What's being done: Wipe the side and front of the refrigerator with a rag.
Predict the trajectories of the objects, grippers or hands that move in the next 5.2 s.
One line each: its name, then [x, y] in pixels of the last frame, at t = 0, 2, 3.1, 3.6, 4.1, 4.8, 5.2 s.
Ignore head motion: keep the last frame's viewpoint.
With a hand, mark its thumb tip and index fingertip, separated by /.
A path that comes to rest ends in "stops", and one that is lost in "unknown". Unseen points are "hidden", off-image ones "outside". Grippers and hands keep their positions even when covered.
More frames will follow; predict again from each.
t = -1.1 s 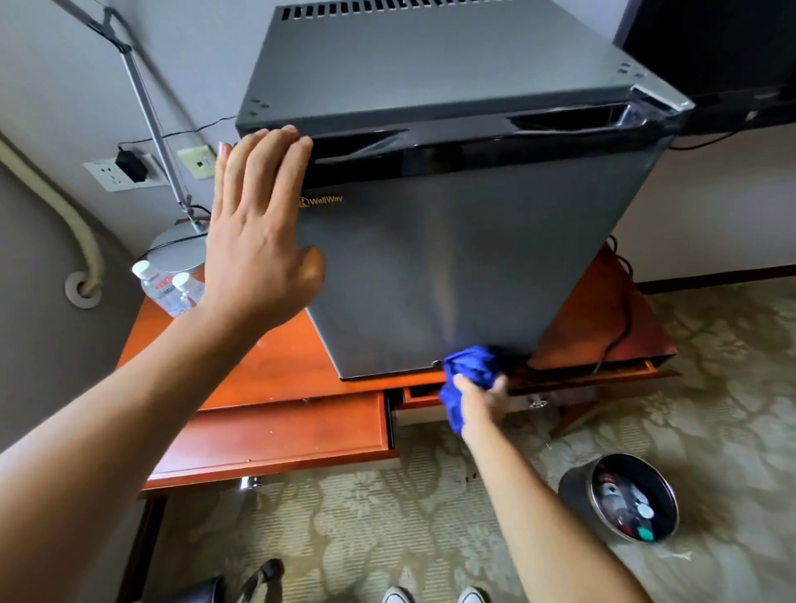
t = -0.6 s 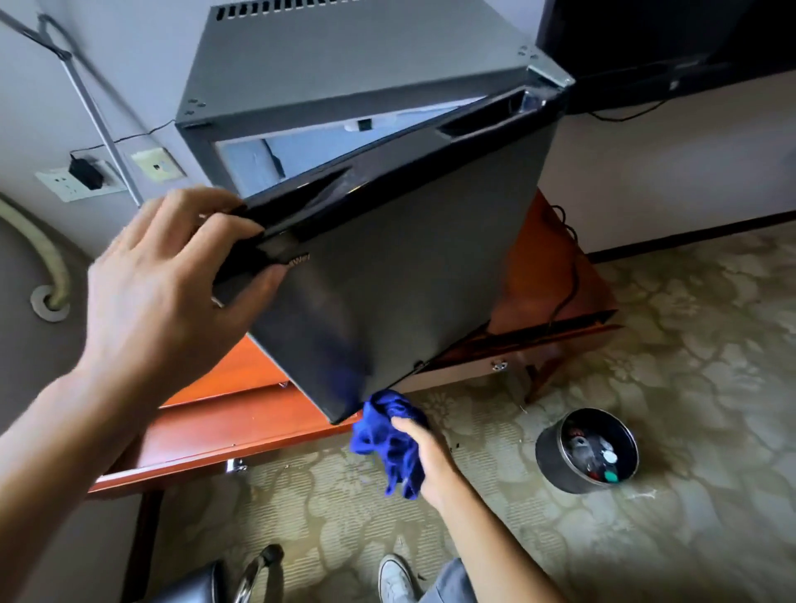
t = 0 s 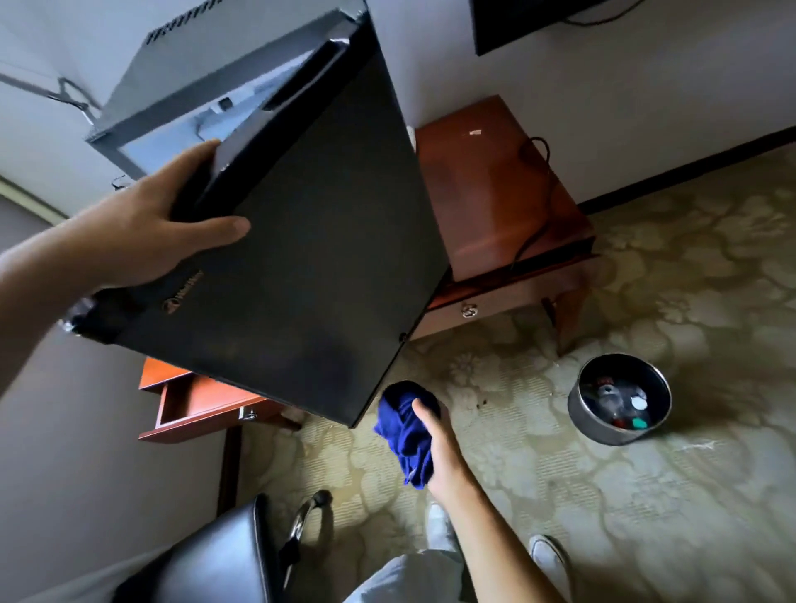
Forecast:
blue rag: [405, 430] [365, 461] [432, 320] [439, 271] [444, 236] [413, 114] [439, 146]
black mini fridge door: [292, 249] [296, 259] [275, 252] [259, 193] [307, 172] [295, 189] [295, 189]
left hand: [256, 219]/[230, 134] [276, 231]/[242, 124] [207, 222]/[189, 125] [355, 89]/[335, 14] [382, 53]/outside [381, 24]/outside [378, 36]/outside
right hand: [409, 404]/[414, 401] [379, 422]/[360, 426] [416, 303]/[416, 289] unknown

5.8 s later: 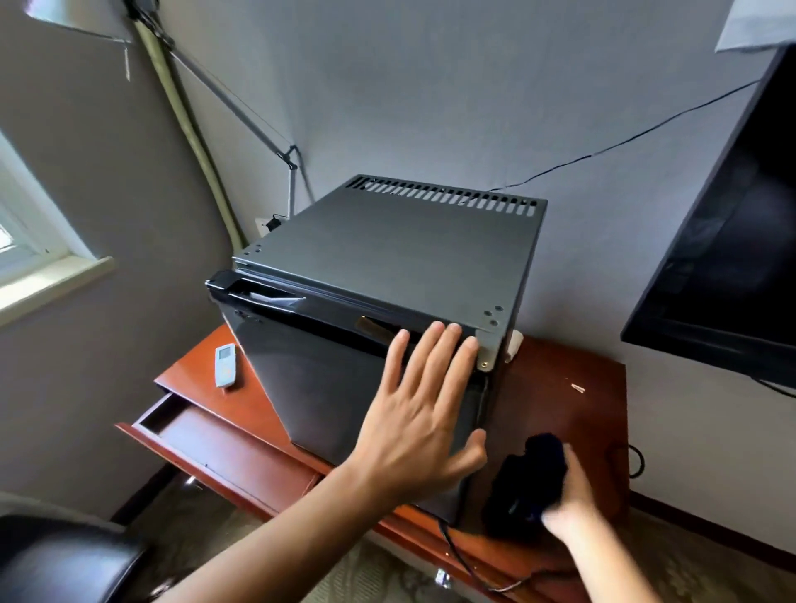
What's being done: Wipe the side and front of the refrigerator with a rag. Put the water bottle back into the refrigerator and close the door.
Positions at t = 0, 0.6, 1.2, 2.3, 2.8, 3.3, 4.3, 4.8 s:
blue rag: [526, 487] [402, 507] hidden hidden hidden hidden hidden hidden
black mini fridge door: [348, 392] [348, 392] [388, 409] outside stops
small clear water bottle: [236, 319] [236, 319] [236, 319] [236, 319] [236, 319] [240, 305] [295, 426] [316, 402]
small clear water bottle: [249, 339] [249, 339] [249, 339] [249, 339] [249, 339] [243, 339] [324, 418] [358, 394]
left hand: [474, 433]/[463, 343] [248, 529]/[275, 481] [7, 530]/[57, 471] [170, 529]/[225, 434] [170, 341]/[179, 308] [229, 321]/[241, 298] [293, 411]/[303, 399] unknown
right hand: [558, 447]/[535, 454] [423, 461]/[424, 499] [143, 307]/[207, 297] [157, 584]/[241, 497] [177, 336]/[195, 304] [234, 324]/[244, 320] [321, 397]/[330, 394] unknown

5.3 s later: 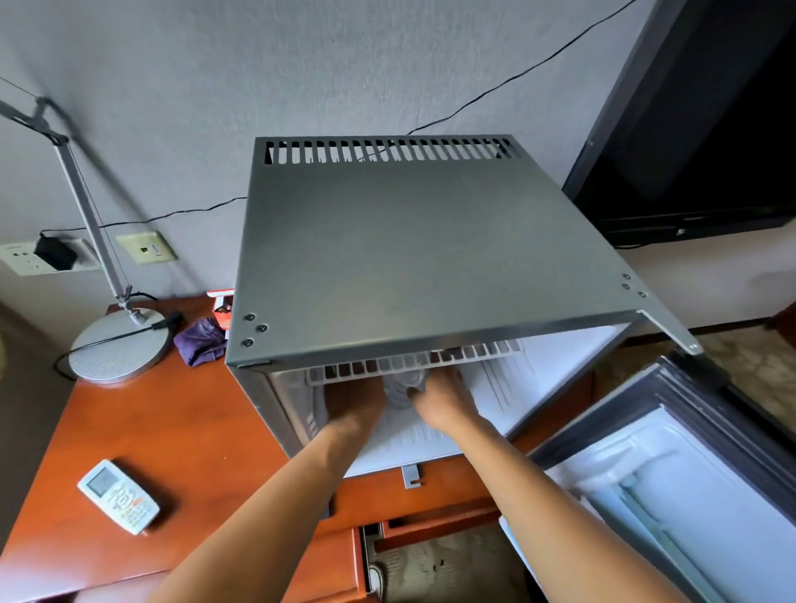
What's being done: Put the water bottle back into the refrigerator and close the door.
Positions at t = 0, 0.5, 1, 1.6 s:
black mini fridge door: [678, 497] [678, 497] [653, 488] [463, 425]
small clear water bottle: [367, 428] [365, 393] [365, 393] hidden
small clear water bottle: [408, 383] [413, 401] [413, 401] hidden
left hand: [373, 382]/[365, 364] [413, 497]/[386, 438] outside/[406, 576] outside
right hand: [410, 388]/[424, 357] [510, 488]/[516, 422] outside outside/[526, 503]

